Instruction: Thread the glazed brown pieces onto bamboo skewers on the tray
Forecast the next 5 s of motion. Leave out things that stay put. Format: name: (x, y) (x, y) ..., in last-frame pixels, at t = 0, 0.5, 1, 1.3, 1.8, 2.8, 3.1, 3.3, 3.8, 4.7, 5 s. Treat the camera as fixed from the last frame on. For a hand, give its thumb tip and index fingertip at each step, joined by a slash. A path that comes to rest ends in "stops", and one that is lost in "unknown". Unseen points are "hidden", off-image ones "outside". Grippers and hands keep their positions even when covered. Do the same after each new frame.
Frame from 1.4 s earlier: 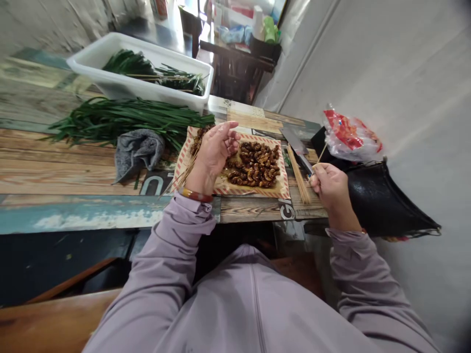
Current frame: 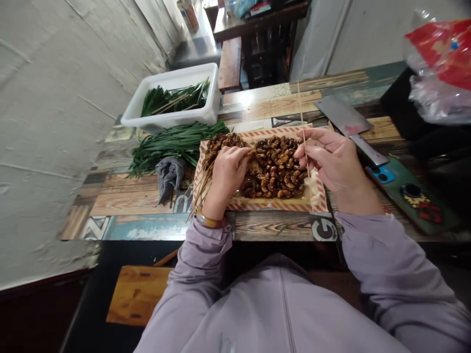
bamboo skewer: (304, 137) (306, 155) (295, 161) (273, 169) (270, 173) (267, 177) (271, 169) (271, 171) (269, 169) (263, 172) (263, 171)
glazed brown piece: hidden hidden (245, 151) (244, 151) (244, 153) (236, 151) (241, 151) (241, 152) (239, 152) (235, 153) (235, 153)
left hand: (247, 157)/(253, 152) (254, 177)/(257, 172) (242, 152)/(245, 147) (239, 146)/(242, 147) (243, 153)/(245, 145) (232, 150)/(236, 144) (239, 154)/(241, 147) (240, 154)/(242, 147) (237, 150)/(238, 147) (231, 145)/(231, 151) (230, 145)/(231, 151)
right hand: (301, 147)/(298, 137) (302, 146)/(298, 142) (291, 160)/(290, 159) (278, 177)/(268, 171) (276, 177)/(264, 169) (274, 182)/(266, 183) (276, 174)/(266, 169) (276, 176)/(265, 170) (278, 174)/(267, 171) (273, 181)/(260, 172) (274, 181)/(260, 171)

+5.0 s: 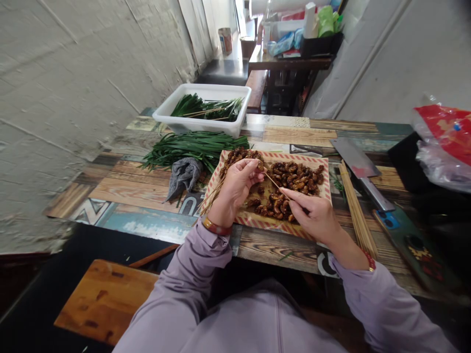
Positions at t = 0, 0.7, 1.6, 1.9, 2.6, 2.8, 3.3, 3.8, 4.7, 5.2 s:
bamboo skewer: (282, 191) (282, 191) (282, 190) (282, 189) (283, 187) (283, 187) (282, 186) (282, 187) (285, 188) (298, 183)
glazed brown piece: (261, 169) (262, 169) (264, 170) (265, 169) (272, 174) (275, 176) (274, 176) (274, 178) (277, 179) (290, 175)
left hand: (261, 161)/(256, 166) (262, 161)/(257, 167) (264, 163)/(259, 168) (265, 164)/(260, 166) (274, 171)/(264, 170) (274, 172)/(265, 170) (272, 170)/(274, 168) (274, 172)/(274, 171) (277, 173)/(277, 172) (272, 172)/(274, 167)
right hand: (291, 203)/(279, 191) (292, 202)/(280, 189) (292, 202)/(280, 189) (291, 201)/(280, 189) (292, 199)/(280, 187) (292, 199)/(279, 186) (291, 199)/(279, 186) (290, 200)/(278, 187) (290, 196)/(280, 192) (302, 189)/(293, 184)

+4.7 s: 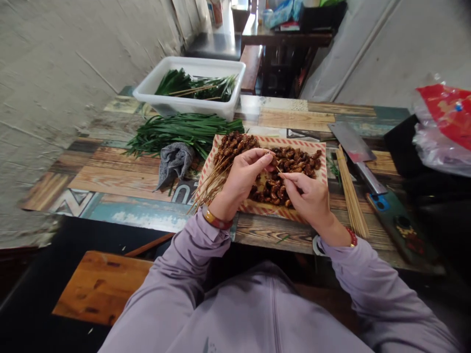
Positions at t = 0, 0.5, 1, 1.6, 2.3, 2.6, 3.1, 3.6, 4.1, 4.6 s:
bamboo skewer: (282, 174) (296, 168) (300, 165) (299, 165) (302, 164) (298, 167) (281, 178) stops
glazed brown piece: (274, 164) (287, 159) (291, 158) (291, 157) (293, 158) (291, 160) (276, 171) stops
glazed brown piece: hidden hidden hidden hidden (271, 154) (262, 144) (255, 146) (256, 149) stops
left hand: (274, 157)/(273, 157) (269, 156)/(271, 151) (255, 175)/(261, 176) (267, 170)/(272, 172) (272, 158)/(272, 153) (265, 146)/(265, 140) (254, 143)/(251, 147) (255, 143)/(249, 147) (256, 145)/(250, 149) (259, 146)/(252, 145)
right hand: (287, 181)/(277, 178) (299, 174)/(290, 169) (303, 172)/(295, 167) (302, 172)/(294, 167) (306, 172)/(297, 166) (303, 175)/(295, 169) (289, 186)/(279, 181) stops

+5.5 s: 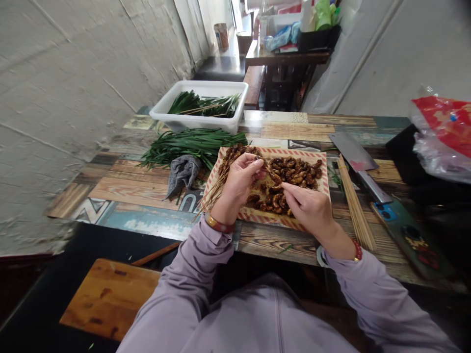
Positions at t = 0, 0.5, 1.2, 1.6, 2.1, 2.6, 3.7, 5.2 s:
left hand: (265, 162)/(257, 162) (265, 160)/(259, 159) (263, 159)/(262, 157) (264, 159)/(265, 157) stops

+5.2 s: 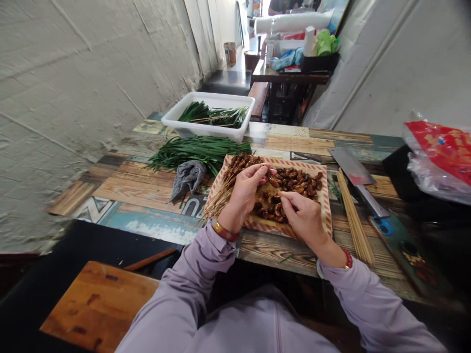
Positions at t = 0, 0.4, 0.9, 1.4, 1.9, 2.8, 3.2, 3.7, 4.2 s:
bamboo skewer: (280, 194) (285, 191) (285, 192) (282, 194) (280, 196) (282, 194) (300, 187) (310, 183) (311, 184)
glazed brown piece: (275, 185) (276, 185) (277, 185) (278, 186) (275, 188) (278, 185) (293, 177) (306, 170) (307, 171)
glazed brown piece: (270, 174) (281, 178) (274, 174) (267, 170) (267, 174) (271, 174) (287, 164) (301, 156) (300, 157)
left hand: (269, 166)/(272, 166) (283, 177)/(286, 179) (285, 179)/(287, 185) (264, 163)/(264, 167) (266, 165)/(266, 168) (271, 168)/(271, 170) (267, 167)/(268, 164) (284, 197)/(285, 197) (288, 203)/(286, 202)
right hand: (284, 199)/(276, 196) (286, 195)/(279, 194) (287, 197)/(279, 198) (286, 199)/(279, 198) (283, 201)/(276, 200) (286, 199)/(279, 197) (302, 191)/(296, 190) (313, 186)/(307, 186) (313, 186)/(306, 186)

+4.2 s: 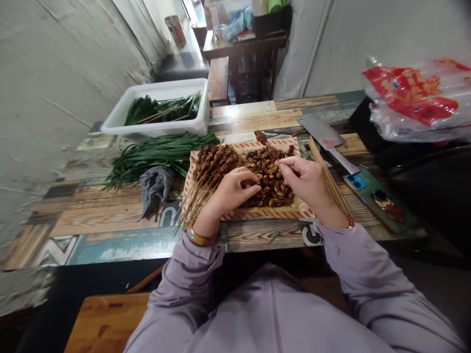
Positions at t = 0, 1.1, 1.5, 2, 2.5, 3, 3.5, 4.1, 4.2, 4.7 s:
bamboo skewer: (280, 163) (272, 169) (274, 172) (274, 172) (275, 172) (276, 169) (276, 181) (270, 181) stops
glazed brown piece: (272, 151) (263, 158) (264, 160) (263, 157) (264, 155) (266, 153) (266, 155) (263, 158) stops
glazed brown piece: (261, 137) (252, 147) (251, 147) (253, 143) (254, 142) (256, 138) (260, 137) (257, 141) stops
glazed brown piece: hidden (231, 163) (236, 166) (235, 172) (232, 168) (230, 166) (245, 167) (257, 171) stops
left hand: (262, 188)/(260, 187) (239, 168)/(237, 153) (237, 163)/(238, 158) (236, 173)/(235, 162) (234, 163)/(235, 155) (231, 160)/(232, 152) (250, 169)/(251, 157) (259, 176)/(258, 164) (257, 176)/(259, 166) (251, 170)/(253, 165)
right hand: (281, 165)/(275, 166) (274, 171)/(270, 174) (275, 173)/(270, 177) (277, 172)/(273, 175) (277, 171)/(274, 174) (278, 170)/(274, 174) (270, 172)/(267, 173) (267, 177)/(263, 179) (267, 177)/(263, 180) (265, 178)/(262, 182)

